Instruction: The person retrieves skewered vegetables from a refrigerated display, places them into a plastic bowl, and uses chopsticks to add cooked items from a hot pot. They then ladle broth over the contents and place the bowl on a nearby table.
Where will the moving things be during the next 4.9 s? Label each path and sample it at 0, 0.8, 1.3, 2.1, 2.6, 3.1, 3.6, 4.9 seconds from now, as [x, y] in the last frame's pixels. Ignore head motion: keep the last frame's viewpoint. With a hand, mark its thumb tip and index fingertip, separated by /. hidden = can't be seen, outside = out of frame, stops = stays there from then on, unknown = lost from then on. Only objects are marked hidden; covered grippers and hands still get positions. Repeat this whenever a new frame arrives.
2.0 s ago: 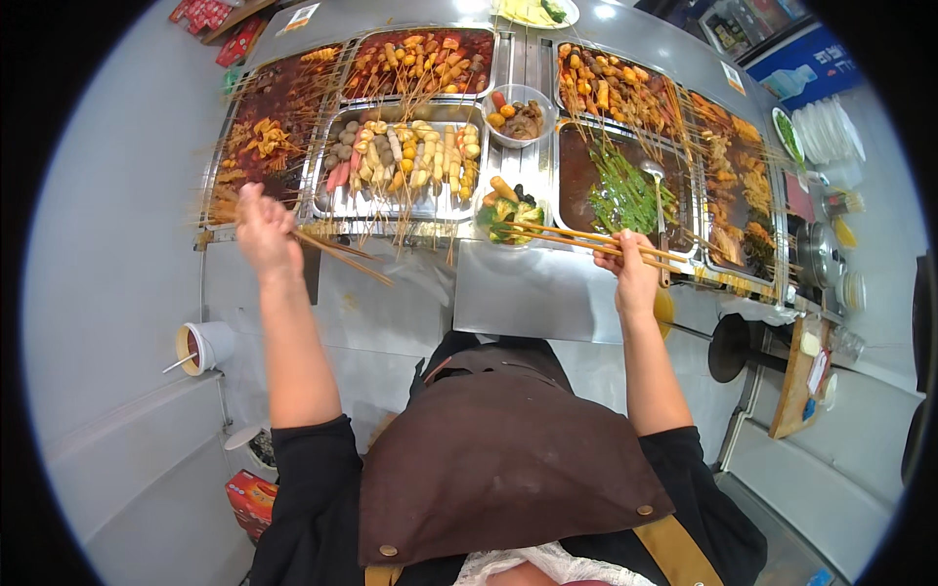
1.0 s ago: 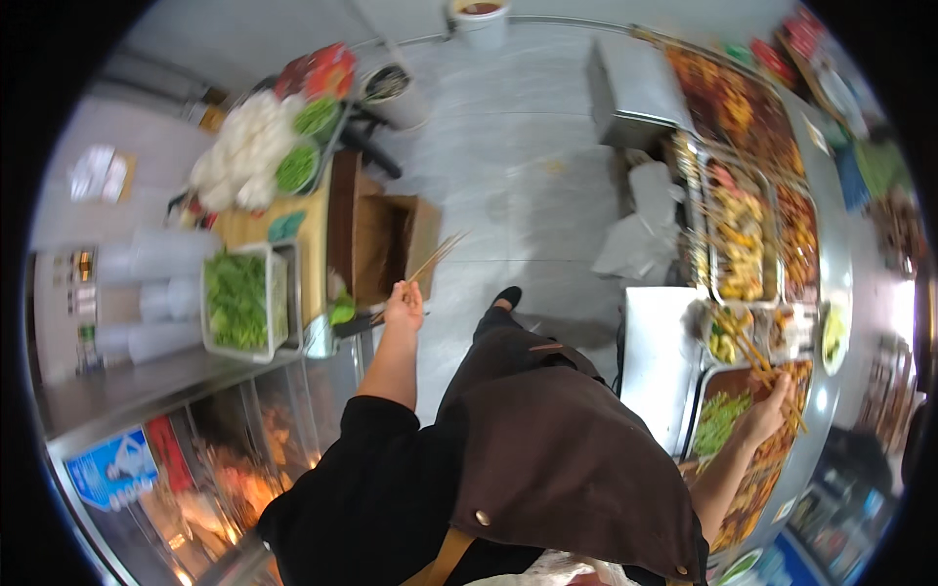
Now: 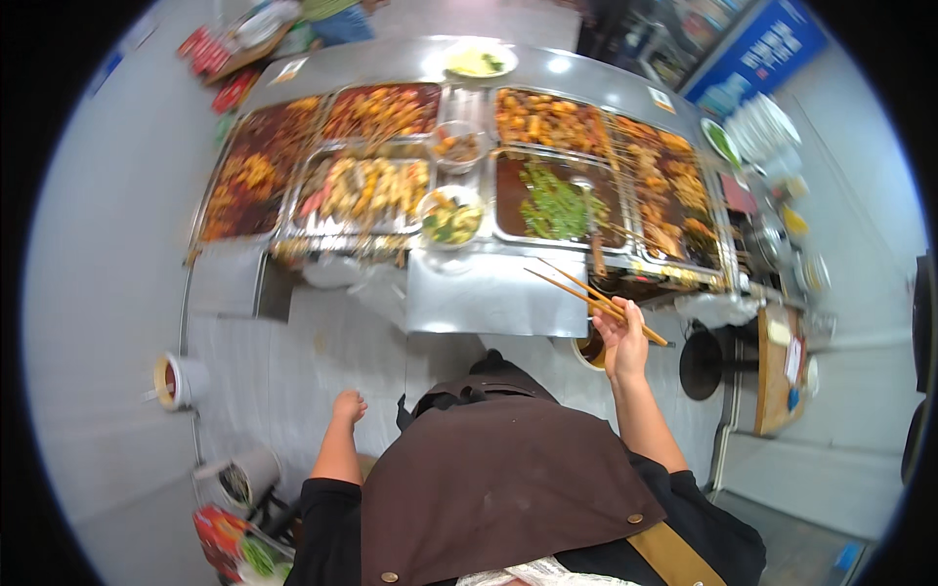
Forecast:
long wooden chopsticks: [598, 302] [616, 229] [607, 208] [599, 197] [590, 201] [618, 213] [610, 216] [601, 207]
bunch of leafy greens: [557, 205] [557, 205] [553, 204] [540, 200] [537, 201] [531, 204] [531, 204] [527, 196]
left hand: [357, 391]/[361, 394] [391, 397]/[394, 401] [391, 361]/[394, 365] [380, 351]/[383, 357] [377, 363]/[380, 369] [379, 360]/[383, 363] [383, 356]/[386, 360] [375, 361]/[378, 366]
right hand: [633, 304]/[617, 301] [606, 217]/[598, 226] [609, 198]/[609, 203] [601, 189]/[603, 194] [598, 192]/[590, 201] [621, 204]/[617, 210] [620, 206]/[615, 212] [616, 204]/[609, 206]

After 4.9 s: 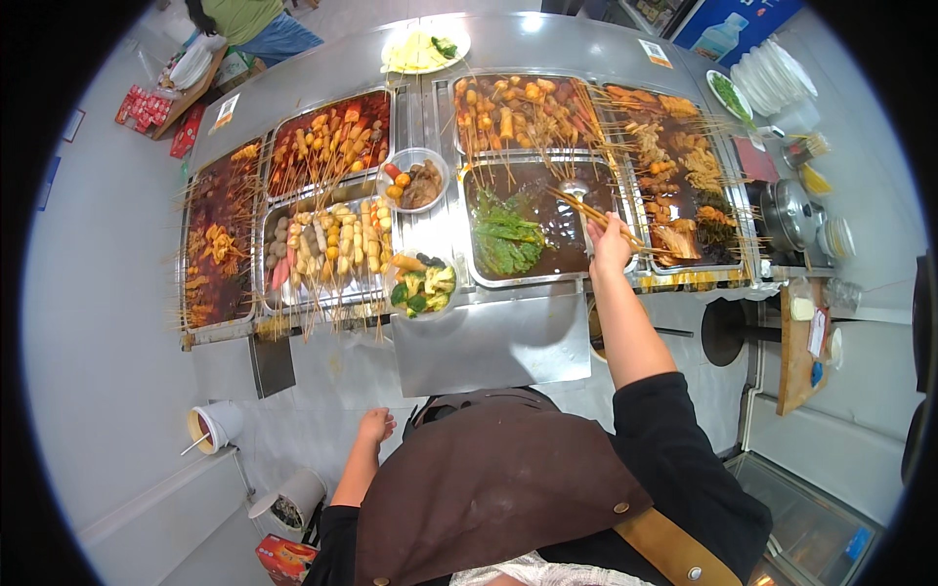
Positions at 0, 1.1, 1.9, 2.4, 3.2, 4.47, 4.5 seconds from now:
long wooden chopsticks: [598, 218] [566, 258] [546, 298] [518, 313] [512, 307] [511, 315] [511, 315]
left hand: [385, 407]/[389, 408] [385, 381]/[393, 383] [414, 361]/[421, 362] [405, 360]/[412, 362] [392, 354]/[399, 355] [415, 387]/[418, 388] [417, 390]/[420, 392]
right hand: [616, 213]/[608, 214] [572, 261]/[573, 257] [556, 327]/[557, 315] [521, 351]/[513, 336] [513, 341]/[508, 326] [540, 342]/[540, 326] [541, 340]/[541, 327]

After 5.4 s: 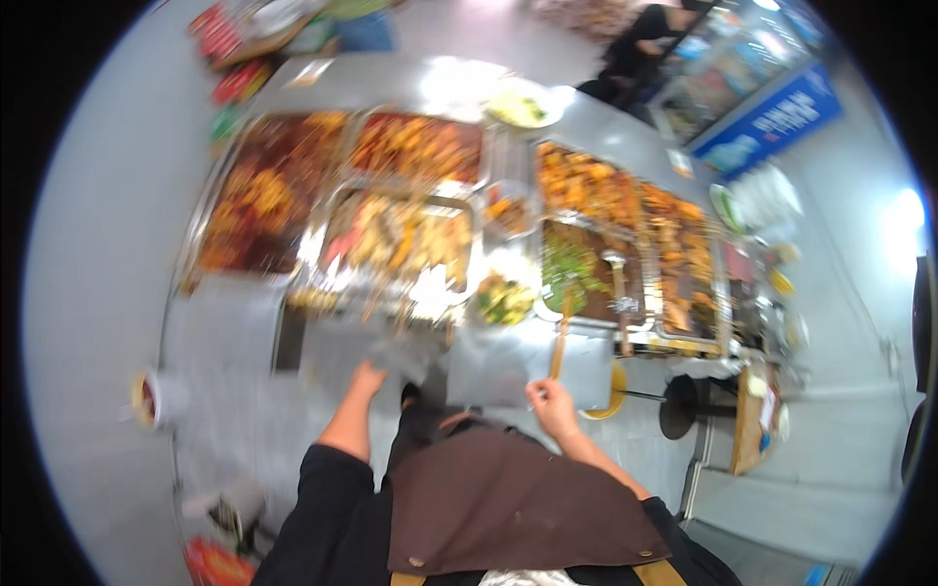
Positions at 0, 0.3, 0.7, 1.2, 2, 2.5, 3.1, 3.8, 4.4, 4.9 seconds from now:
long wooden chopsticks: [560, 340] [560, 340] [560, 340] [560, 343] [562, 339] [597, 305] [618, 298] [611, 332] [598, 351] [701, 367]
left hand: [385, 372]/[370, 363] [388, 356]/[373, 339] [392, 358]/[382, 348] [368, 396]/[367, 391] [359, 375]/[360, 382] [372, 393]/[373, 400] [383, 397]/[383, 405] [379, 393]/[380, 399] [347, 393]/[349, 398] [406, 439]/[402, 446]
right hand: [529, 390]/[533, 389] [560, 417]/[561, 420] [560, 430]/[564, 430] [545, 394]/[573, 385] [552, 388]/[561, 392] [605, 316]/[609, 317] [628, 301]/[619, 295] [614, 350]/[611, 344] [593, 369]/[596, 362] [714, 367]/[704, 366]

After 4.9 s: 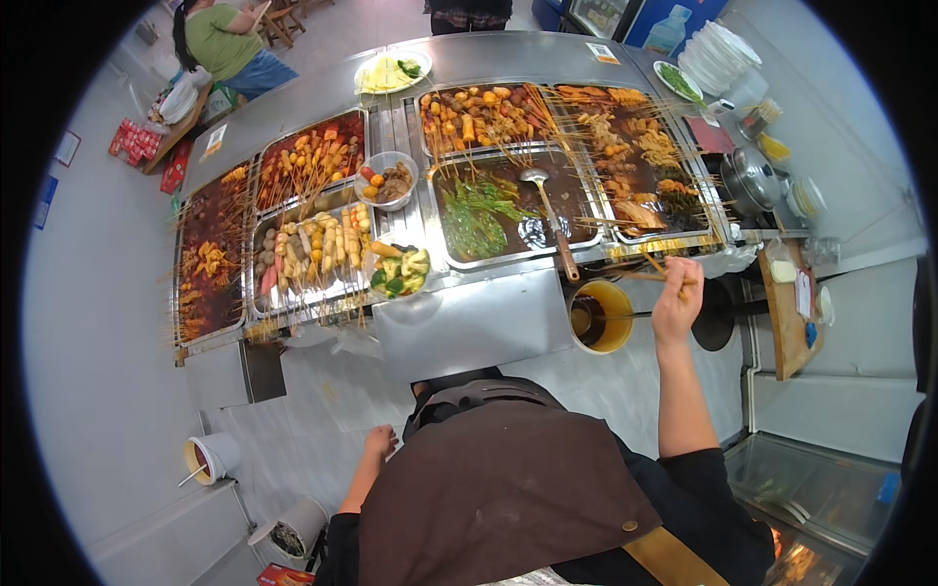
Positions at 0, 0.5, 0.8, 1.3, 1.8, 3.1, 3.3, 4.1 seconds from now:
long wooden chopsticks: [642, 270] [629, 252] [621, 242] [607, 225] [602, 252] [588, 245] [595, 250] [557, 218]
metal ladle with wooden handle: [553, 220] [555, 216] [574, 215] stops
left hand: [394, 426]/[394, 433] [399, 417]/[402, 424] [398, 432]/[401, 441] [404, 402]/[409, 408] [393, 424]/[397, 432] [389, 402]/[392, 402] [387, 402]/[390, 402] [387, 412]/[391, 418]
right hand: [671, 264]/[661, 267] [561, 258]/[576, 264] [582, 259]/[598, 263] [655, 215]/[637, 222] [627, 250]/[620, 251] [624, 252]/[614, 254] [624, 256]/[617, 255] [597, 236]/[584, 233]

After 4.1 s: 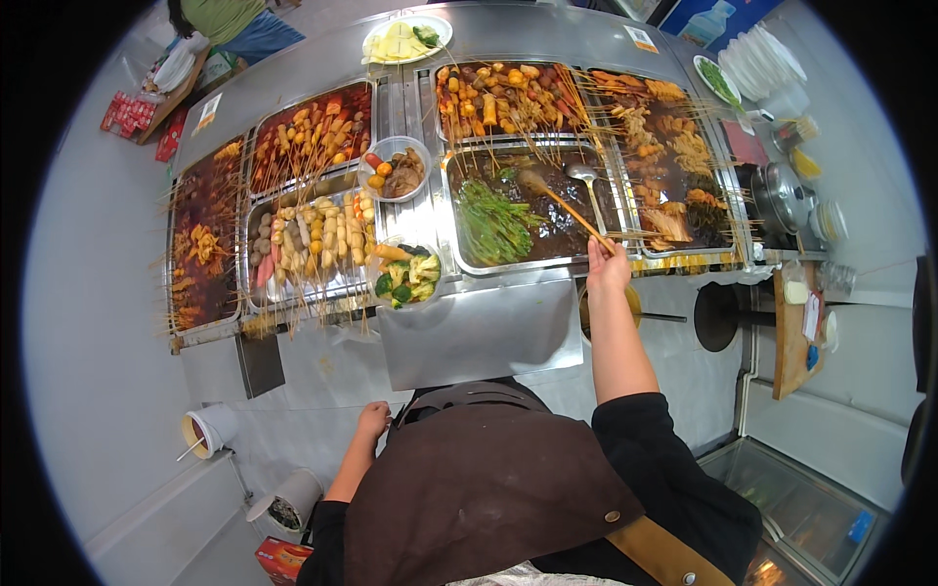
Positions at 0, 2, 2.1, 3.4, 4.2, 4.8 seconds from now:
long wooden chopsticks: [579, 220] [622, 269] [622, 270] [757, 193] [765, 191] hidden
skewer of pale crinkled tofu: hidden [699, 156] [699, 156] [699, 156] [695, 149] [702, 193]
left hand: [388, 405]/[391, 410] [404, 392]/[406, 401] [401, 394]/[403, 403] [416, 406]/[411, 406] [468, 399]/[466, 404] [457, 392]/[457, 394]
right hand: [620, 244]/[607, 240] [656, 277]/[642, 270] [656, 287]/[641, 280] [758, 201]/[759, 203] [734, 159]/[737, 162] [728, 229]/[729, 234]

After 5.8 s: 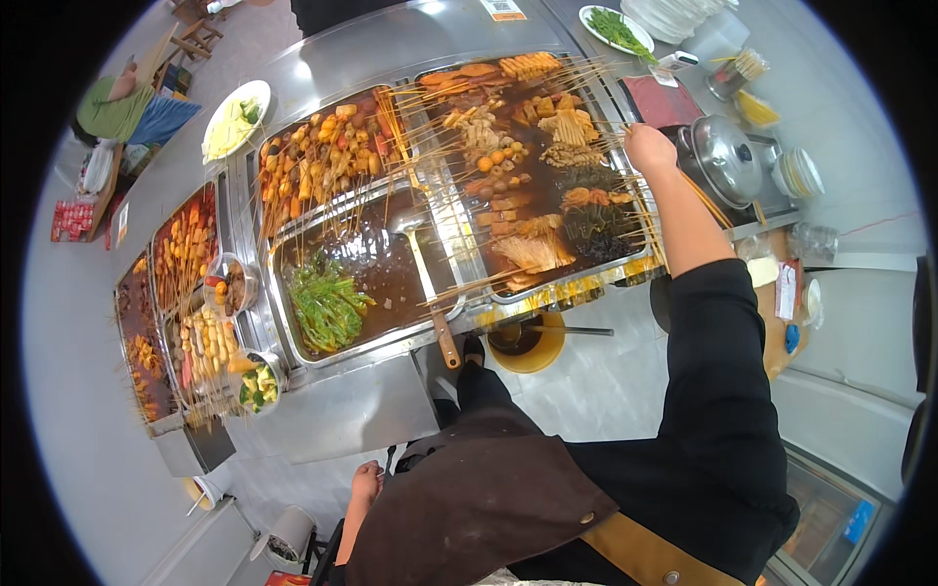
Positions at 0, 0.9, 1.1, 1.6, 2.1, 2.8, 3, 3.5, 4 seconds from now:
long wooden chopsticks: [689, 183] [694, 230] [692, 227] [697, 223] [643, 211] [640, 202] [641, 210] [647, 224] [651, 222]
right hand: [632, 135]/[635, 137] [652, 200]/[654, 199] [657, 203]/[654, 198] [656, 199]/[659, 194] [660, 224]/[664, 223] [654, 222]/[660, 221] [652, 218]/[659, 218] [658, 222]/[664, 217] [662, 212]/[664, 208]

